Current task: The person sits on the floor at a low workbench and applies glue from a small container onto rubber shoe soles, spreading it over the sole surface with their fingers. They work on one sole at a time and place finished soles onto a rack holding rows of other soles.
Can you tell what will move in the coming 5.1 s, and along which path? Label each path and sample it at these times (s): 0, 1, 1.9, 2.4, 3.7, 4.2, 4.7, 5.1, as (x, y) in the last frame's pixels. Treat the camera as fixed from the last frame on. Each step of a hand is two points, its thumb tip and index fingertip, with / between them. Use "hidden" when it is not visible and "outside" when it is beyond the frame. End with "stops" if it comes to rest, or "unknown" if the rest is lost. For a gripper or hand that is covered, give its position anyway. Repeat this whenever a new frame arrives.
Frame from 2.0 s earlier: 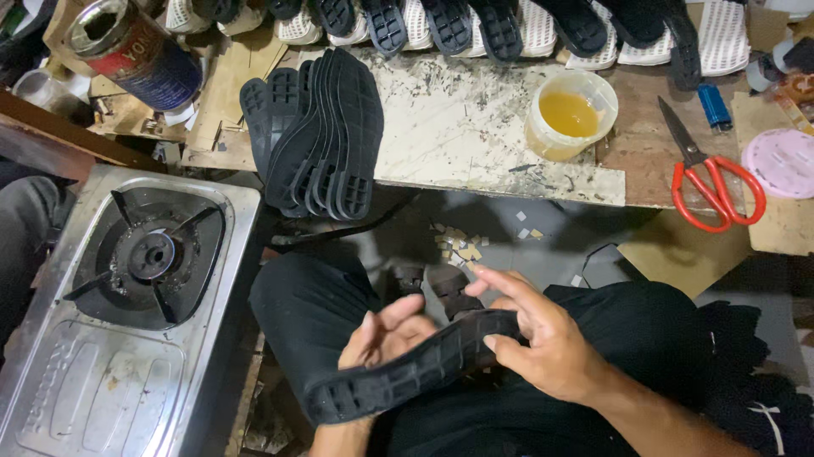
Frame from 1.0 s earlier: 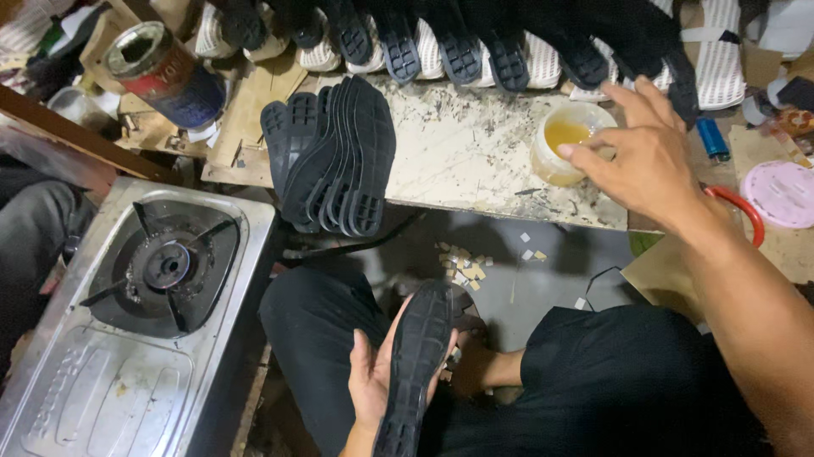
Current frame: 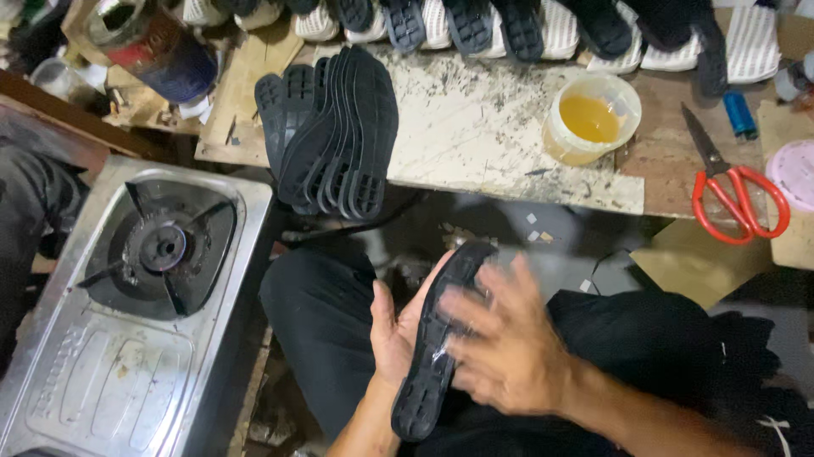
black rubber shoe sole: (439, 336) (450, 251) outside outside outside stops
left hand: (370, 281)/(458, 255) (332, 278)/(364, 230) (431, 293)/(435, 277) (447, 301)/(445, 284) (529, 399)/(542, 311) (626, 394)/(618, 343) (613, 436)/(632, 408) outside/(586, 373)
right hand: (454, 378)/(449, 342) (508, 331)/(522, 248) outside (745, 35)/outside (538, 332)/(502, 274) (780, 451)/(664, 264) (748, 373)/(683, 266) (697, 370)/(585, 246)

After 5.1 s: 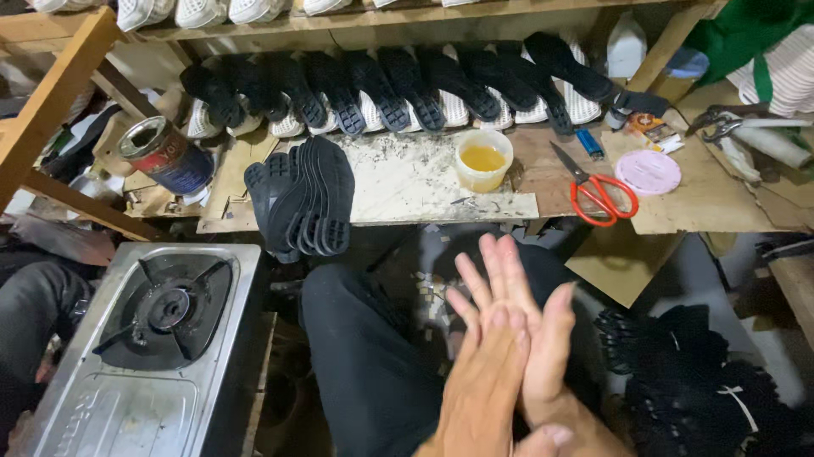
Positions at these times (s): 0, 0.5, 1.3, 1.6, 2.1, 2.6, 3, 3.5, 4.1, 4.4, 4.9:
black rubber shoe sole: (334, 193) (334, 193) (334, 193) (334, 193) (334, 193) (334, 193) (334, 193) (334, 193) (345, 190) (375, 199) (409, 236)
left hand: (563, 427)/(519, 328) (554, 398)/(521, 323) (509, 329)/(508, 315) (495, 335)/(488, 317) unknown
right hand: (574, 292)/(499, 238) (570, 262)/(517, 222) (507, 262)/(495, 245) (479, 274)/(468, 239) (433, 295)/(447, 262) (430, 304)/(439, 279) (462, 308)/(466, 283) (446, 332)/(442, 308) (465, 345)/(463, 312) (447, 306)/(444, 271) (443, 281)/(459, 237)

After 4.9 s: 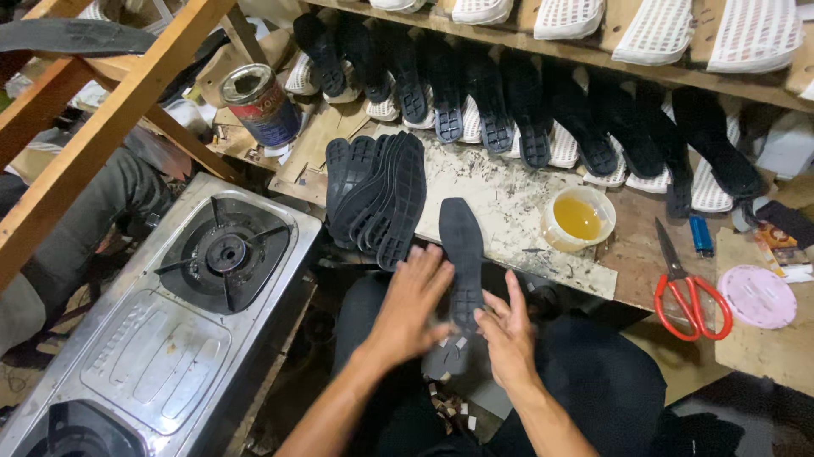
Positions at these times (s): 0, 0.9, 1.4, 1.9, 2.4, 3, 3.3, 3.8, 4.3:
black rubber shoe sole: (463, 260) (479, 268) (479, 269) (478, 271) (438, 299) (423, 330) (436, 337) (466, 337) (469, 342)
stack of black rubber soles: (362, 190) (371, 189) (383, 186) stops
left hand: (445, 320)/(439, 261) (404, 227)/(379, 198) (380, 196)/(376, 157) (368, 191)/(364, 156) (435, 293)/(447, 291) (427, 339)/(430, 328) (429, 332)/(439, 327) (457, 330)/(472, 313) (458, 334)/(473, 311)
right hand: (479, 310)/(511, 271) (497, 323)/(521, 288) (488, 328)/(511, 293) (484, 328)/(507, 292) (471, 350)/(477, 307) (547, 254)/(566, 223) (547, 255)/(565, 225) (507, 346)/(496, 314) (509, 347)/(487, 323)

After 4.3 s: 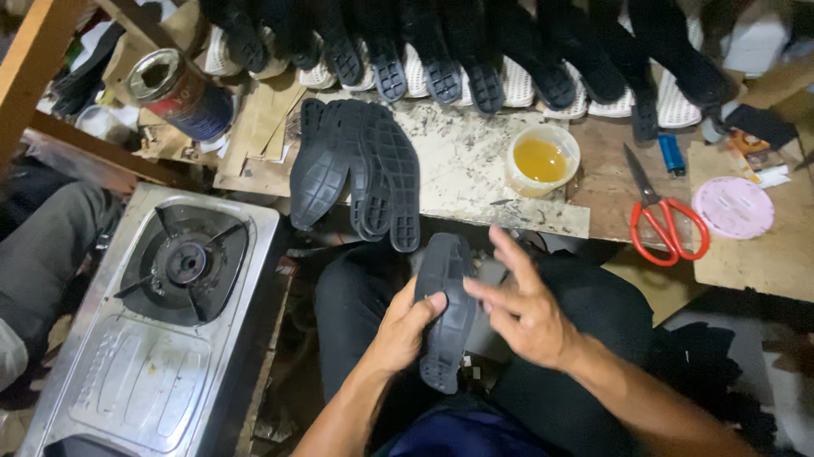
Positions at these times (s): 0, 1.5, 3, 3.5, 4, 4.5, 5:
black rubber shoe sole: (446, 311) (430, 299) (402, 244) (460, 316) (425, 308) (439, 303) (450, 314)
left hand: (439, 300)/(453, 274) (427, 330)/(439, 288) (437, 292)/(413, 250) (427, 332)/(455, 292) (424, 315)/(428, 282) (427, 309)/(439, 262) (443, 320)/(454, 276)
right hand: (492, 304)/(466, 286) (520, 231)/(518, 224) (483, 309)/(486, 265) (488, 280)/(481, 224) (514, 202)/(530, 162) (478, 294)/(459, 273) (490, 292)/(458, 273)

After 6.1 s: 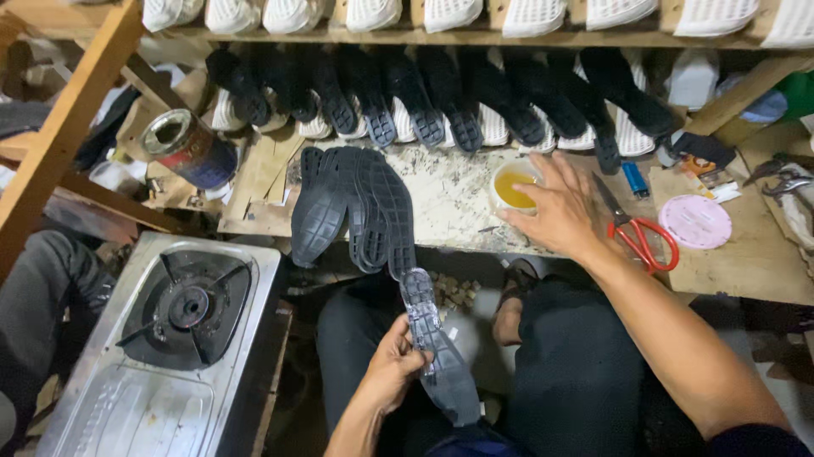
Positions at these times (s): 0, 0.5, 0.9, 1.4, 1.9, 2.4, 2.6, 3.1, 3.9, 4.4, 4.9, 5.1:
black rubber shoe sole: (436, 347) (434, 340) (450, 342) (446, 328) (444, 321) (419, 278) (421, 278) (429, 339) (406, 345) (423, 346) (423, 327) (413, 316)
left hand: (431, 356)/(433, 314) (434, 362)/(437, 313) (446, 363)/(452, 307) (447, 360)/(449, 302) (442, 346)/(443, 285) (439, 309)/(420, 257) (440, 304)/(417, 254) (404, 346)/(432, 320) (336, 335)/(418, 290) (340, 328)/(428, 287) (351, 309)/(422, 269) (344, 299)/(406, 254)
right hand: (506, 219)/(514, 188) (510, 254)/(514, 256) (490, 320)/(453, 308) (486, 329)/(457, 317) (493, 326)/(460, 319) (489, 321)/(463, 314) (488, 329)/(457, 328) (500, 311)/(492, 246) (509, 220)/(522, 214) (457, 325)/(439, 303) (435, 365)/(424, 324) (428, 380)/(419, 336)

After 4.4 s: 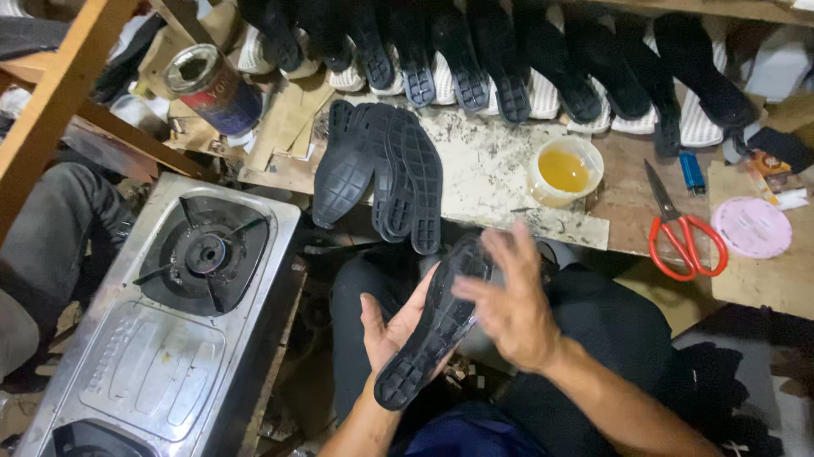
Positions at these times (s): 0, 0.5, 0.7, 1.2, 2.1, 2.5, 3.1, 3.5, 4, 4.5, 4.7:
black rubber shoe sole: (439, 324) (441, 304) (432, 291) (402, 273) outside outside outside outside outside outside hidden
black rubber shoe sole: (422, 178) (422, 178) (422, 178) (422, 178) (422, 178) (422, 178) (424, 170) (432, 182) (432, 290) (415, 302) (425, 320)
left hand: (355, 294)/(449, 264) (367, 277)/(444, 244) (362, 265)/(429, 226) (363, 287)/(362, 224) (393, 268)/(378, 246) (394, 259)/(380, 239) (390, 282)/(381, 262) (399, 270)/(398, 248) (432, 297)/(448, 287) (418, 308)/(426, 298) (426, 299)/(433, 280)
right hand: (476, 307)/(459, 281) (448, 343)/(441, 300) (439, 357)/(435, 312) (443, 354)/(447, 292) outside outside (425, 237)/(433, 185) (459, 261)/(473, 219) (530, 251)/(536, 222) (545, 201)/(562, 171) (547, 220)/(559, 221)

